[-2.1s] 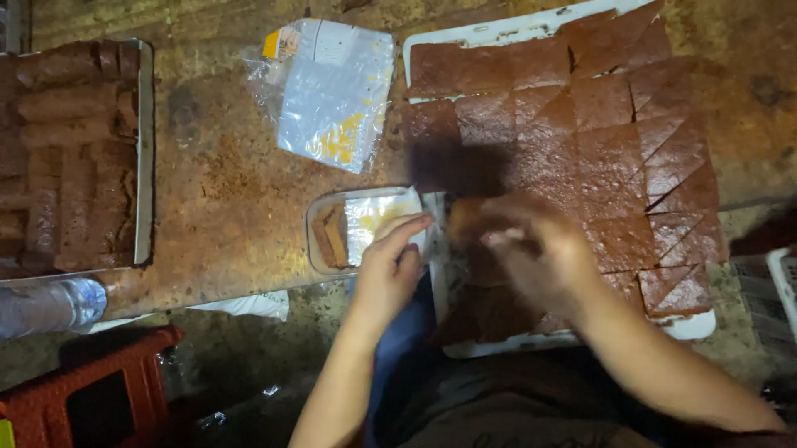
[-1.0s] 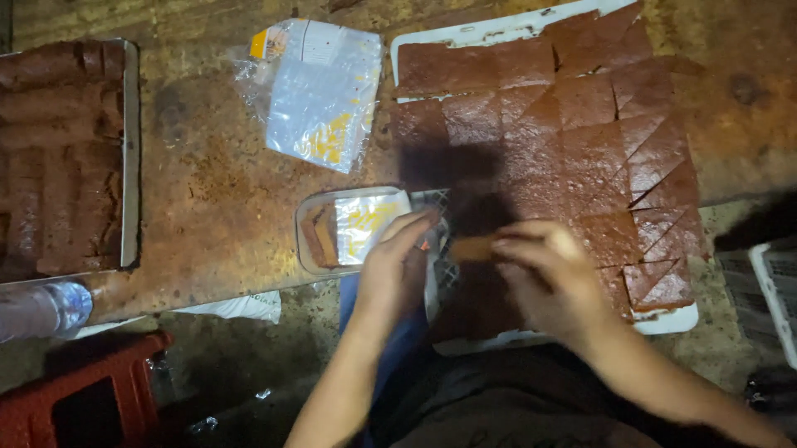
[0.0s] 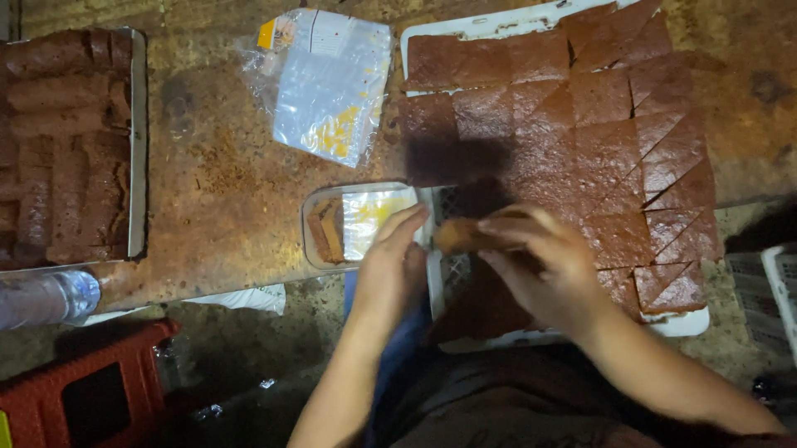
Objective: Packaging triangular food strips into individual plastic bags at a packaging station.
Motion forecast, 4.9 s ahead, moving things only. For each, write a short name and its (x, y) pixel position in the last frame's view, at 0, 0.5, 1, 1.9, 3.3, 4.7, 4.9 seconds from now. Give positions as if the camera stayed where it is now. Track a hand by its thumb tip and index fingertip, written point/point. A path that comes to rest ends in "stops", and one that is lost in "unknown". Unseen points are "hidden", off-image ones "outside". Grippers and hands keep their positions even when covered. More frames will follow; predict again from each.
triangular brown cake slice: (463, 234) (461, 213) hidden hidden hidden hidden hidden
triangular brown cake slice: (426, 116) (426, 116) (429, 114) (440, 214) hidden hidden hidden
small clear plastic bag: (386, 218) (444, 207) hidden hidden hidden hidden hidden
small clear plastic bag: hidden (378, 225) (380, 219) (393, 192) hidden hidden hidden
small clear plastic bag: hidden hidden hidden hidden hidden (461, 224) (432, 14)
left hand: (415, 249)/(429, 216) (444, 254)/(447, 231) (408, 245)/(408, 247) (434, 228)/(433, 180) (403, 256)/(407, 221) (491, 286)/(505, 274) (420, 254)/(383, 222)
right hand: (476, 254)/(481, 233) (473, 187)/(448, 151) (422, 161)/(425, 155) (465, 228)/(450, 195) (404, 206)/(400, 170) (496, 241)/(476, 210) (490, 192)/(488, 163)

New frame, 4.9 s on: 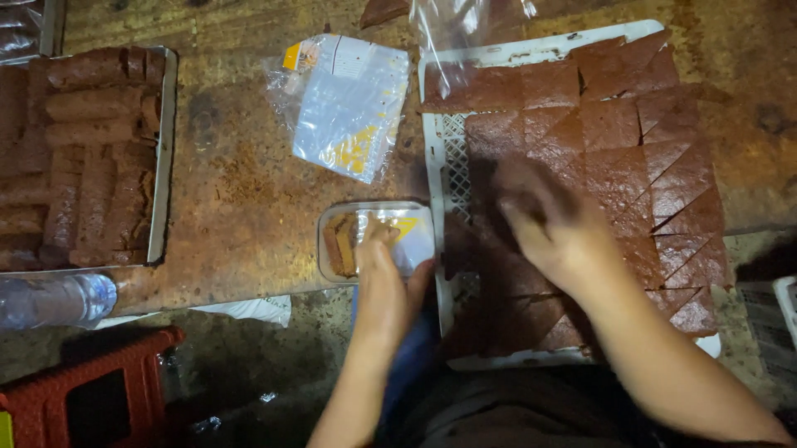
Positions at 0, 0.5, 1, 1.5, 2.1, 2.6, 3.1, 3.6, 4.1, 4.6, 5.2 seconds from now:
triangular brown cake slice: hidden (458, 240) (485, 227) hidden hidden hidden hidden hidden hidden hidden hidden
triangular brown cake slice: (466, 333) (466, 333) (466, 333) (484, 330) (498, 269) hidden hidden hidden hidden hidden hidden
triangular brown cake slice: hidden hidden hidden hidden (508, 330) (507, 325) (463, 242) hidden hidden hidden hidden
triangular brown cake slice: hidden hidden hidden hidden hidden (504, 263) (499, 258) (494, 254) (567, 215) (480, 247) hidden
small clear plastic bag: (396, 236) (391, 235) (481, 228) hidden hidden hidden hidden hidden hidden hidden hidden
small clear plastic bag: hidden hidden (392, 237) (394, 232) (497, 263) hidden hidden hidden hidden hidden hidden
small clear plastic bag: hidden hidden hidden hidden (397, 241) (396, 235) (449, 232) hidden hidden hidden hidden
small clear plastic bag: hidden hidden hidden hidden hidden hidden (393, 246) (395, 238) (394, 239) (431, 224) hidden
small clear plastic bag: hidden hidden hidden hidden hidden hidden hidden hidden hidden (392, 247) (438, 239)
left hand: (431, 265)/(396, 233) (419, 272)/(428, 241) (443, 259)/(427, 236) (409, 254)/(407, 253) (470, 294)/(497, 273) (415, 259)/(421, 254) (479, 281)/(490, 252) (417, 262)/(428, 259) (418, 264)/(419, 258) (466, 280)/(470, 224) (439, 289)/(473, 242)
right hand: (502, 206)/(500, 178) (470, 258)/(451, 216) (515, 226)/(494, 207) (485, 355)/(485, 346) (537, 254)/(490, 249) (496, 361)/(501, 335) (488, 284)/(470, 252) (503, 310)/(487, 248) (572, 236)/(587, 231) (518, 273)/(491, 247) (517, 309)/(487, 309)

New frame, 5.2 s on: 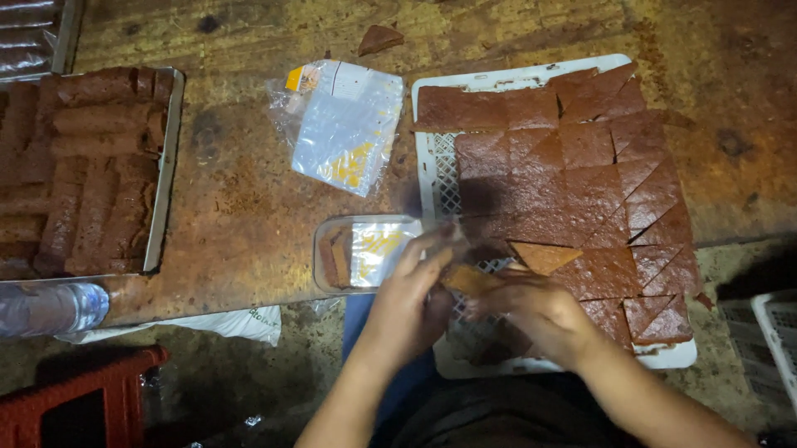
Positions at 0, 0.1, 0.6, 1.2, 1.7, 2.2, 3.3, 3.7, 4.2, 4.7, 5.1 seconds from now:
triangular brown cake slice: (471, 280) (468, 273) (494, 179) hidden hidden hidden hidden hidden hidden hidden hidden
triangular brown cake slice: (544, 256) (544, 256) (553, 247) (563, 237) (452, 278) hidden hidden hidden hidden hidden hidden
triangular brown cake slice: hidden hidden hidden (484, 239) (484, 239) (484, 239) (460, 261) (494, 177) hidden hidden hidden
triangular brown cake slice: hidden hidden hidden hidden hidden hidden (534, 222) (510, 228) (480, 236) (481, 219) hidden
small clear plastic bag: (430, 246) (438, 255) (491, 171) hidden hidden hidden hidden hidden hidden hidden hidden
small clear plastic bag: hidden (382, 254) (382, 254) (384, 254) (424, 265) outside hidden hidden hidden hidden hidden
small clear plastic bag: hidden hidden hidden hidden (379, 256) (385, 252) (404, 248) (491, 150) hidden hidden hidden
small clear plastic bag: hidden hidden hidden hidden hidden hidden hidden (377, 254) (383, 250) (476, 235) hidden
left hand: (431, 293)/(462, 246) (444, 296)/(467, 246) (423, 263)/(415, 248) (401, 270)/(414, 253) (430, 294)/(445, 252) (417, 285)/(427, 270) (431, 280)/(444, 240) (428, 265)/(417, 250) (403, 268)/(412, 255) (437, 270)/(441, 276) (399, 275)/(411, 267)
right hand: (504, 309)/(476, 311) (494, 297)/(469, 296) (532, 232)/(509, 217) (571, 251)/(568, 231) (480, 303)/(463, 291) (496, 210)/(472, 190) (492, 275)/(477, 263) (539, 200)/(521, 216) (512, 246)/(501, 239) (503, 226)/(517, 245) (471, 230)/(483, 215)

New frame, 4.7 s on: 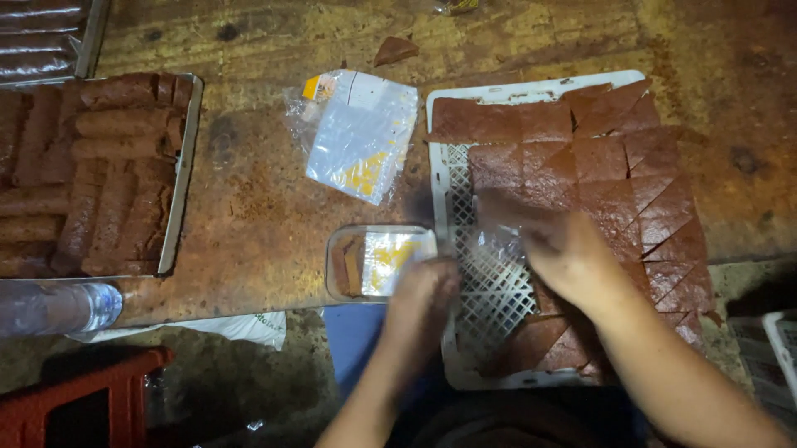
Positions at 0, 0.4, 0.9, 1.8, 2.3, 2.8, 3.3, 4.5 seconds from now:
triangular brown cake slice: (500, 200) (501, 199) (495, 252) hidden hidden hidden hidden hidden
triangular brown cake slice: hidden hidden (549, 205) (549, 205) (513, 234) (479, 262) (489, 274) hidden
triangular brown cake slice: hidden hidden (499, 165) (499, 165) (499, 165) (499, 165) (499, 165) (492, 208)
left hand: (453, 279)/(457, 285) (415, 283)/(426, 275) (440, 260)/(435, 258) (445, 295)/(474, 249) (431, 283)/(431, 291) (429, 269)/(425, 263) (430, 269)/(443, 261) (418, 282)/(421, 280)
right hand: (522, 238)/(536, 257) (487, 241)/(500, 226) (501, 267)/(488, 248) (497, 304)/(470, 274) (551, 188)/(551, 135) (493, 272)/(482, 254) (512, 287)/(496, 271) (501, 233)/(503, 230)

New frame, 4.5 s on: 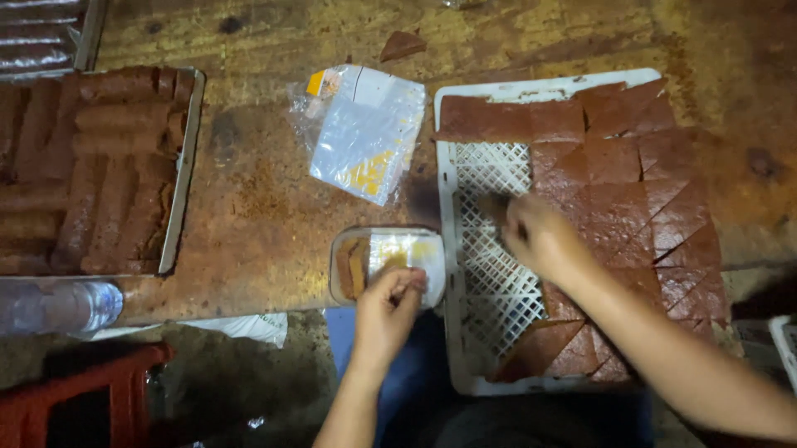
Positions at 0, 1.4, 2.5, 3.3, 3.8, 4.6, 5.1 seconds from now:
triangular brown cake slice: (529, 352) (529, 352) (521, 357) (507, 344) hidden hidden hidden
triangular brown cake slice: hidden hidden hidden hidden hidden (551, 335) (581, 274)
small clear plastic bag: hidden (402, 267) (407, 257) (498, 293) hidden hidden hidden
left hand: (423, 285)/(425, 283) (450, 286)/(467, 253) (439, 291)/(434, 284) (510, 338)/(514, 318) (482, 319)/(499, 288) (441, 287)/(428, 291) (416, 290)/(446, 268)
right hand: (507, 235)/(510, 232) (506, 298)/(487, 275) (513, 374)/(506, 335) (499, 353)/(507, 352) (582, 327)/(583, 299) (586, 397)/(531, 362) (601, 281)/(599, 268)

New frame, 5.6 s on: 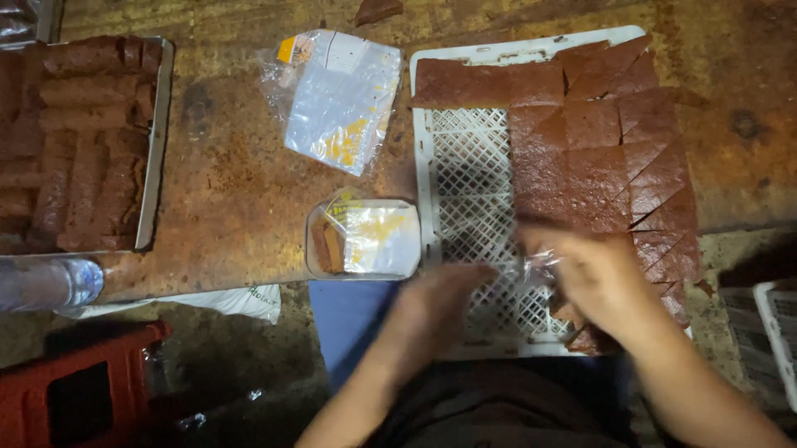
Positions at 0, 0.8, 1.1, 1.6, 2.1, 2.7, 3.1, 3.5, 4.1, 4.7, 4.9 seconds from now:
triangular brown cake slice: (568, 307) (582, 295) (553, 329) (495, 330) (512, 283) (469, 266) (526, 210) hidden hidden hidden hidden
triangular brown cake slice: hidden hidden hidden hidden hidden hidden (535, 264) (565, 248) hidden hidden hidden
triangular brown cake slice: hidden hidden hidden hidden hidden hidden hidden hidden (530, 248) (545, 254) (548, 236)
small clear plastic bag: (380, 239) (380, 239) (381, 237) (467, 306) (472, 262) (442, 242) (519, 204) hidden hidden hidden hidden
small clear plastic bag: hidden hidden hidden (374, 237) (374, 237) (374, 237) (374, 237) (381, 235) (454, 235) hidden hidden
left hand: (455, 296)/(488, 275) (363, 233)/(327, 200) (432, 278)/(433, 275) (476, 285)/(477, 271) (447, 286)/(425, 247) (443, 278)/(465, 231) (432, 256)/(433, 238) (396, 260)/(404, 252) (503, 275)/(510, 239) (410, 247)/(411, 247) (416, 263)/(434, 242)
right hand: (558, 261)/(522, 239) (590, 321)/(586, 292) (556, 348)/(565, 325) (492, 348)/(488, 317) (505, 307)/(522, 287) (504, 293)/(478, 285) (562, 247)/(538, 229) (565, 275)/(568, 263) (500, 316)/(478, 264) (532, 282)/(529, 243) (549, 245)/(565, 219)

